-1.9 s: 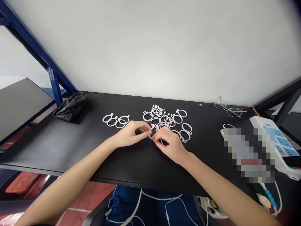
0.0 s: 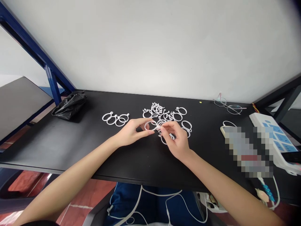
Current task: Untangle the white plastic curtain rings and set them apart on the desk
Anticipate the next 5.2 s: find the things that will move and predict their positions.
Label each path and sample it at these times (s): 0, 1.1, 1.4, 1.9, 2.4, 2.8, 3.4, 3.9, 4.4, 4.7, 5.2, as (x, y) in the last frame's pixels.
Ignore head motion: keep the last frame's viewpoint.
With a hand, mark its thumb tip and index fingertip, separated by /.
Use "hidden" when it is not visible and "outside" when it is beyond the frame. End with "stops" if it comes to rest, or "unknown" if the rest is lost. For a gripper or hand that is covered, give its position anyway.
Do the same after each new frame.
white plastic curtain ring: (151, 126) (150, 130) (150, 131) (149, 131) (148, 132) (148, 132) (150, 134) (121, 114) stops
white plastic curtain ring: hidden hidden hidden hidden hidden hidden hidden hidden (155, 138) (152, 135) (152, 128)
left hand: (153, 132)/(154, 122) (153, 137)/(154, 128) (152, 139)/(153, 130) (151, 140)/(154, 131) (151, 140)/(152, 133) (151, 139)/(152, 133) (153, 141)/(157, 133) (127, 113)/(121, 111) (125, 113)/(120, 110) (131, 110)/(129, 105) (156, 132)/(161, 125)
right hand: (162, 129)/(162, 128) (159, 131)/(163, 138) (158, 133)/(163, 141) (157, 134)/(163, 141) (156, 135)/(163, 142) (157, 134)/(164, 143) (156, 134)/(159, 141) (155, 142)/(157, 143) (154, 144)/(158, 148) (154, 140)/(155, 145) (155, 135)/(157, 140)

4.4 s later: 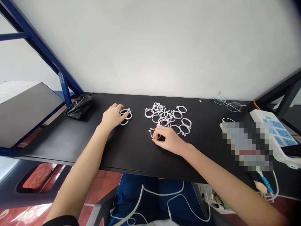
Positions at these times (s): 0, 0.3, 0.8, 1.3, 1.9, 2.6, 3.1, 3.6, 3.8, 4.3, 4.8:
white plastic curtain ring: (156, 133) (153, 130) (153, 124) (146, 120) (148, 121) (147, 126) stops
left hand: (129, 112)/(124, 109) (134, 109)/(132, 105) (157, 127)/(161, 121) (152, 120)/(154, 116) (154, 120)/(155, 124) (153, 130)/(158, 125) (153, 130)/(158, 124) (157, 132)/(156, 125) stops
right hand: (155, 139)/(159, 142) (155, 135)/(156, 139) (155, 129)/(157, 134) (152, 134)/(159, 140) (157, 133)/(157, 135) (154, 132)/(152, 131) (157, 129)/(154, 127) stops

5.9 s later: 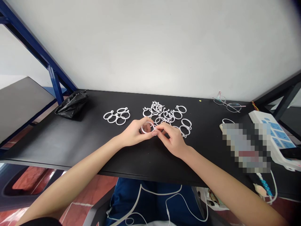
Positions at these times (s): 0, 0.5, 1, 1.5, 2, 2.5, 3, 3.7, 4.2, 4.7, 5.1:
white plastic curtain ring: (148, 127) (147, 128) (146, 129) (146, 129) (146, 129) (146, 129) (145, 129) (145, 128) (137, 121) (135, 120) (134, 120)
left hand: (156, 133)/(153, 128) (156, 132)/(152, 129) (155, 132)/(152, 131) (154, 133)/(152, 132) (154, 132)/(152, 132) (155, 131)/(153, 134) (154, 130)/(153, 132) (154, 130)/(152, 131) (140, 120)/(141, 120) (139, 120)/(138, 120) (139, 120)/(137, 118)
right hand: (156, 131)/(154, 133) (157, 132)/(155, 134) (156, 133)/(160, 140) (156, 134)/(160, 140) (155, 134)/(160, 141) (154, 133)/(157, 140) (155, 132)/(158, 138) (154, 134)/(157, 138) (152, 137)/(152, 135) (151, 139)/(152, 136) (153, 138)/(153, 139)

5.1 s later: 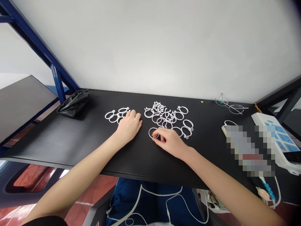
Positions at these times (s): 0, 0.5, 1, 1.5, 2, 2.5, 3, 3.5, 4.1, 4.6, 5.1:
white plastic curtain ring: (135, 120) (135, 120) (133, 121) (130, 122) stops
white plastic curtain ring: (154, 132) (154, 132) (154, 133) (154, 133) (154, 133) (154, 133) (156, 127) (155, 127) (155, 125) (154, 126) (153, 127)
left hand: (141, 120)/(139, 119) (141, 120)/(139, 118) (137, 119)/(139, 118) (135, 119)/(139, 118) (134, 120)/(139, 119) (135, 120)/(139, 119) (149, 126)/(154, 123) (152, 130)/(153, 129) (149, 126)/(152, 126) stops
right hand: (154, 138)/(154, 140) (155, 139)/(155, 140) (154, 139)/(155, 140) (154, 139)/(155, 141) (154, 139)/(155, 141) (154, 138)/(154, 141) (157, 132)/(153, 132) (158, 133)/(153, 132) (159, 131)/(156, 123) (162, 129)/(157, 128) (159, 131)/(155, 131)

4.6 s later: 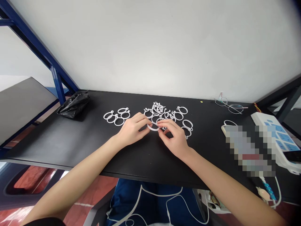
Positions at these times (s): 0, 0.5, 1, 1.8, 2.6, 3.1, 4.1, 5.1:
white plastic curtain ring: (153, 126) (152, 127) (151, 129) (148, 132) (147, 131) (146, 131) (146, 131) (145, 123)
left hand: (148, 126)/(151, 127) (150, 126)/(151, 126) (151, 131)/(154, 127) (157, 137)/(152, 132) (155, 132)/(150, 136) (155, 134)/(149, 137) (155, 134)/(150, 136) (153, 128)/(149, 121)
right hand: (161, 129)/(157, 128) (158, 131)/(154, 132) (156, 132)/(156, 134) (154, 137)/(154, 135) (156, 136)/(159, 144) (156, 137)/(160, 145) (156, 136)/(159, 144) (156, 133)/(156, 134)

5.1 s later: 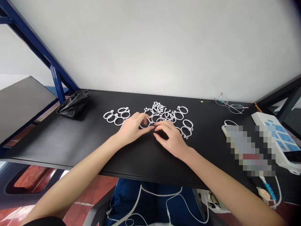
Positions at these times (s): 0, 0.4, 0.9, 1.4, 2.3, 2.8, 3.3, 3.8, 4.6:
white plastic curtain ring: (145, 123) (140, 121) (139, 122) (138, 122) (137, 122) (137, 122) (137, 122) hidden hidden
white plastic curtain ring: hidden hidden (159, 126) (158, 130) (155, 131) stops
left hand: (153, 127)/(149, 120) (149, 120)/(143, 121) (147, 123)/(140, 121) (143, 121)/(141, 121) (141, 121)/(141, 122) (141, 121)/(141, 121) (141, 121)/(140, 121) (152, 131)/(154, 130) (155, 134)/(154, 134)
right hand: (156, 133)/(156, 134) (156, 135)/(154, 132) (158, 133)/(155, 136) (156, 135)/(155, 139) (156, 136)/(153, 140) (156, 137)/(152, 141) (156, 136)/(153, 141) (156, 135)/(154, 142) (158, 134)/(155, 139)

